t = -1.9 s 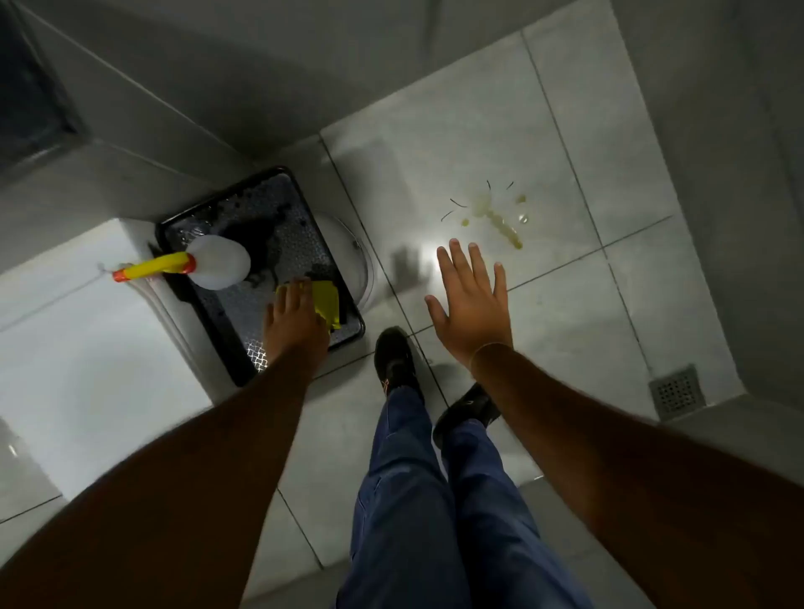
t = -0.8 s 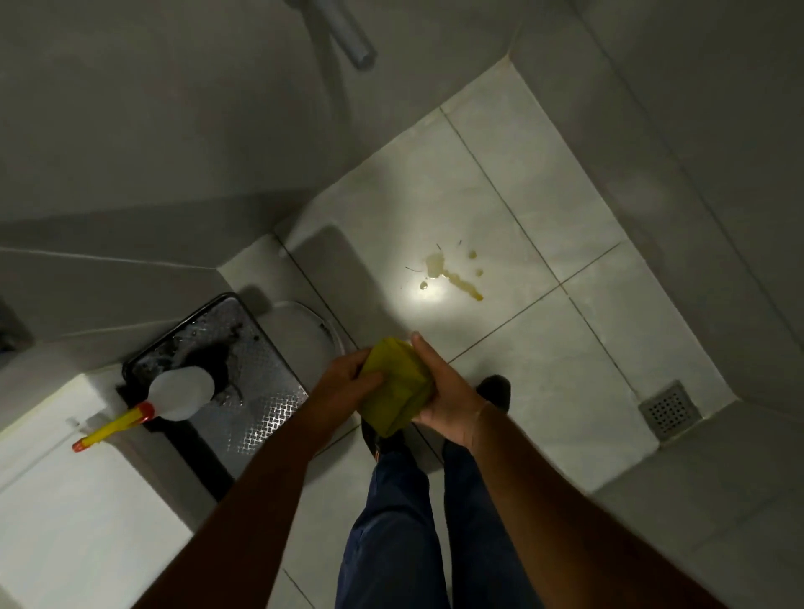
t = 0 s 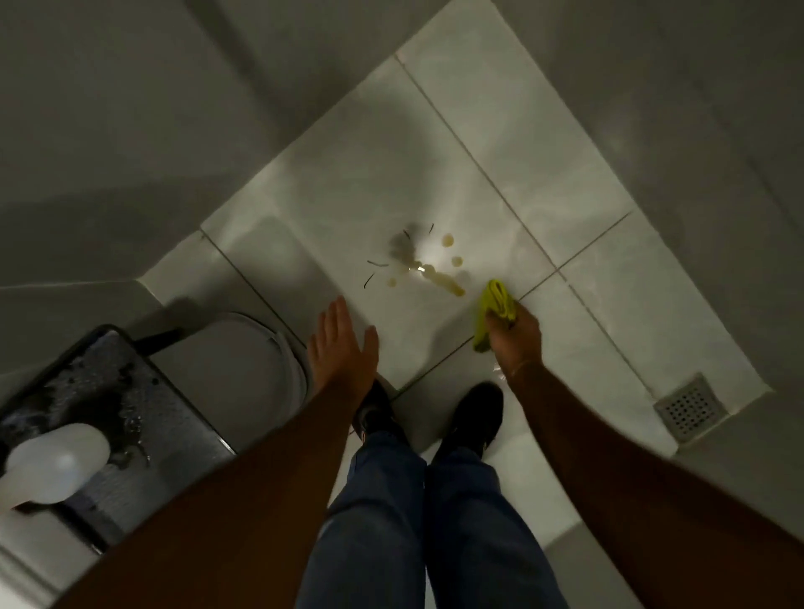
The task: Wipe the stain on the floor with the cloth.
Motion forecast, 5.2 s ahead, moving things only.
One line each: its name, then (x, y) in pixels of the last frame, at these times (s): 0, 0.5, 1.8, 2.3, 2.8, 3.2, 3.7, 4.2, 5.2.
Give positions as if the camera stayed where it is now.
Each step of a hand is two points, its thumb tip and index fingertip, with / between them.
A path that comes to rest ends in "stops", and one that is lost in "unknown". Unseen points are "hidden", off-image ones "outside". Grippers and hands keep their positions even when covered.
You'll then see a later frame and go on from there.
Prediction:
yellow cloth: (495, 311) (482, 249) (503, 291) (417, 288) (384, 281) (445, 246) (377, 293) (444, 220) (392, 256)
left hand: (370, 328)/(336, 300) (355, 297)/(332, 269) (343, 307)/(329, 283) (345, 313)/(331, 285) (340, 311)/(320, 285) (335, 312)/(317, 288) (330, 311)/(315, 289) (344, 319)/(331, 296) (330, 300)/(316, 280)
right hand: (488, 315)/(487, 310) (482, 263)/(496, 243) (493, 313)/(505, 282) (429, 295)/(412, 290) (395, 303)/(369, 283) (452, 272)/(436, 242) (388, 312)/(362, 298) (433, 246)/(437, 210) (400, 279)/(378, 257)

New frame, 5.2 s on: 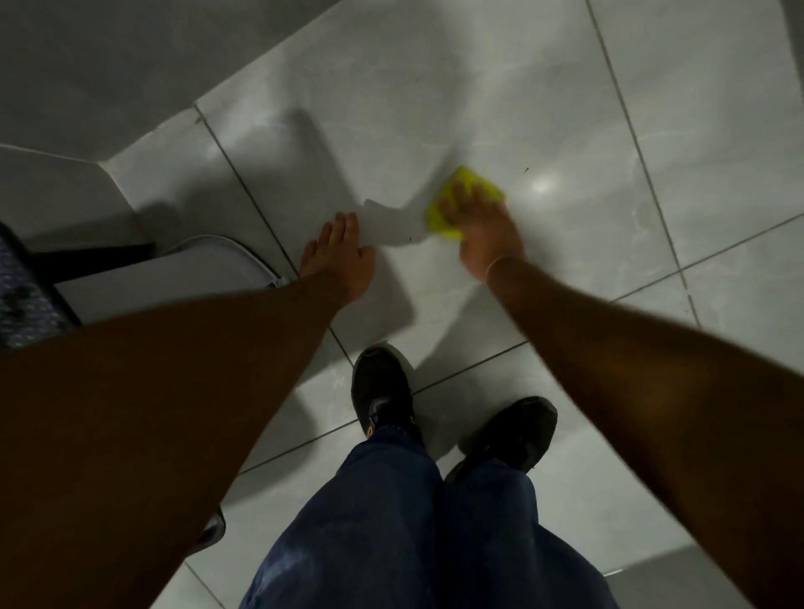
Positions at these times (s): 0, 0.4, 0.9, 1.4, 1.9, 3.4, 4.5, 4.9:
yellow cloth: (462, 203) (570, 166) (457, 234) (466, 229) (432, 220) (444, 303) (430, 238) (517, 251)
left hand: (362, 248)/(346, 215) (377, 264)/(364, 232) (368, 252)/(352, 219) (372, 263)/(360, 227) (366, 276)/(351, 241) (382, 274)/(370, 239) (394, 294)/(383, 257) (467, 287)/(440, 217)
right hand: (466, 238)/(441, 201) (568, 203)/(558, 155) (466, 245)/(436, 225) (472, 249)/(439, 226) (418, 235)/(410, 212) (445, 334)/(419, 303) (431, 270)/(418, 229) (522, 257)/(519, 232)

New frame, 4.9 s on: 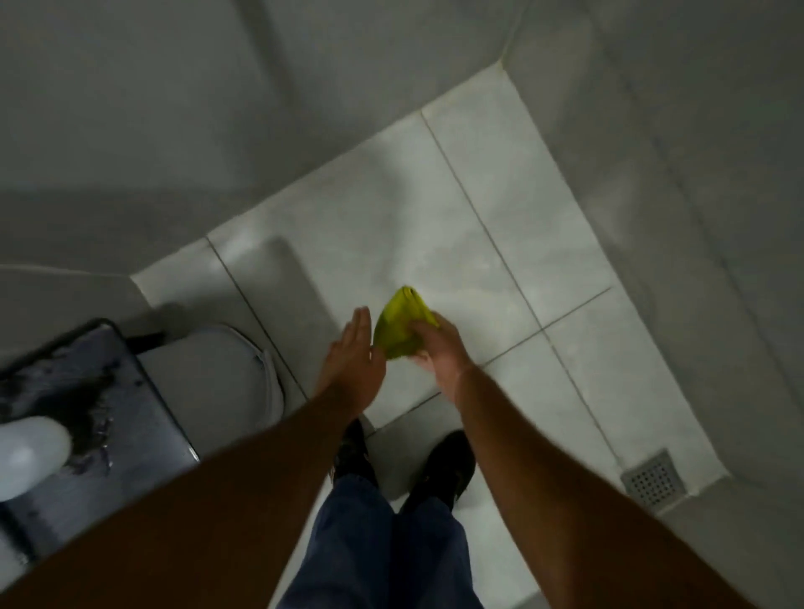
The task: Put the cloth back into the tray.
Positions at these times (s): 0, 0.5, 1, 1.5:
yellow cloth: (404, 323) (396, 328) (154, 519) (136, 530)
left hand: (377, 344)/(362, 306) (366, 349)/(380, 340) (134, 555)/(125, 529) (106, 554)/(116, 526)
right hand: (407, 326)/(405, 312) (422, 338)/(394, 305) (168, 509)/(179, 488) (160, 512)/(166, 506)

